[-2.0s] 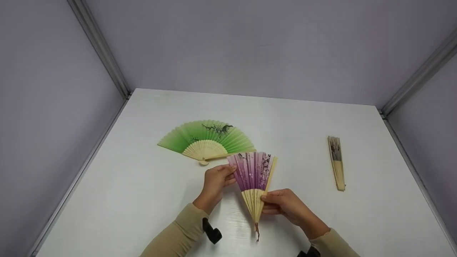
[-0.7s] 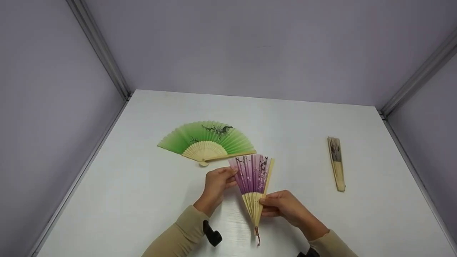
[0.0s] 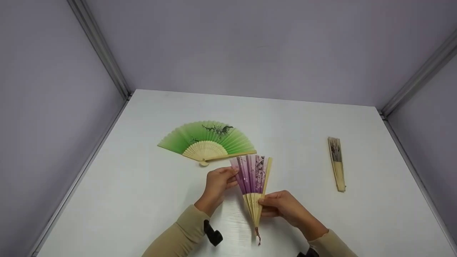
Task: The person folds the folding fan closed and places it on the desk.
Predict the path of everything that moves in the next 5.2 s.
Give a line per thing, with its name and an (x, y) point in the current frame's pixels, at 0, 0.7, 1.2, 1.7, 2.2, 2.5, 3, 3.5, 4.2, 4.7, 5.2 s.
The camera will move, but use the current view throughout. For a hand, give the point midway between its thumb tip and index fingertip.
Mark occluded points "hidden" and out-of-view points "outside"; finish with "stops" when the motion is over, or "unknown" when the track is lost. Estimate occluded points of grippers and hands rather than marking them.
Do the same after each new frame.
left hand: (238, 168) (239, 168) (240, 168) (240, 168) (240, 169) (240, 168) (242, 165) (246, 167) stops

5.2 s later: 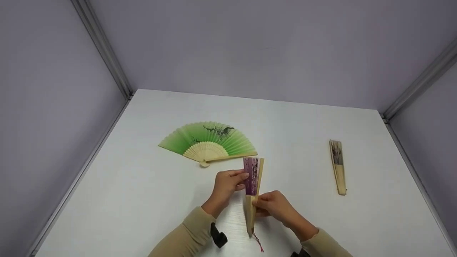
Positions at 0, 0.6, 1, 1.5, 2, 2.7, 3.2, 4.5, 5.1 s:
purple folding fan: (252, 195) (253, 196) (253, 196) (253, 195) (253, 194) (254, 189) (254, 189) (258, 171) (267, 162)
left hand: (248, 170) (250, 171) (251, 172) (251, 171) (252, 174) (255, 182) (256, 182) (259, 170) (268, 161)
right hand: (252, 202) (252, 202) (251, 203) (253, 202) (252, 200) (255, 194) (253, 195) (263, 172) (272, 162)

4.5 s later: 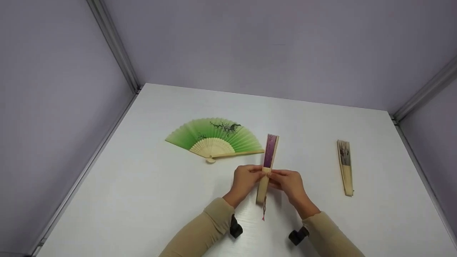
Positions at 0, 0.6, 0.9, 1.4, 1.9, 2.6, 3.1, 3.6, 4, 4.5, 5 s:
purple folding fan: (267, 168) (276, 160) (279, 159) stops
left hand: (265, 168) (274, 160) (278, 159) (280, 162) (280, 164) (242, 140) (203, 129) (177, 132) (172, 134) (169, 135) (169, 135)
right hand: (269, 170) (278, 160) (282, 159) (282, 162) (283, 163) (268, 154) (243, 158) (238, 159) (236, 158) (234, 154) (234, 153)

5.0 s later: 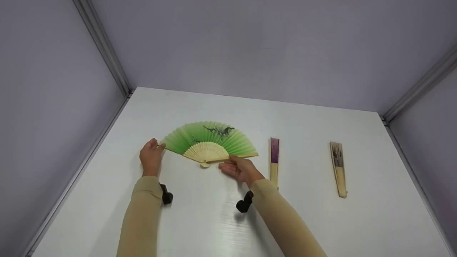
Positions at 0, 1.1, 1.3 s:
left hand: (161, 140) (155, 146) (154, 147)

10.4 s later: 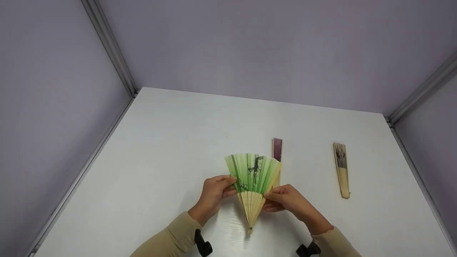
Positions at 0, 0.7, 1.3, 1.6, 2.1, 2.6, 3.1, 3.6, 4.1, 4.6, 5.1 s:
green folding fan: (251, 190) (251, 193) (251, 195) (251, 196) (251, 196) (251, 196) (251, 198) (250, 198) (249, 199) stops
left hand: (237, 177) (240, 178) (242, 180) (242, 180) (244, 180) (244, 181) (246, 181) stops
right hand: (262, 196) (258, 196) (256, 196) (255, 197) (256, 197) (255, 196) (254, 197) (253, 198) (251, 199) (250, 200) (247, 193)

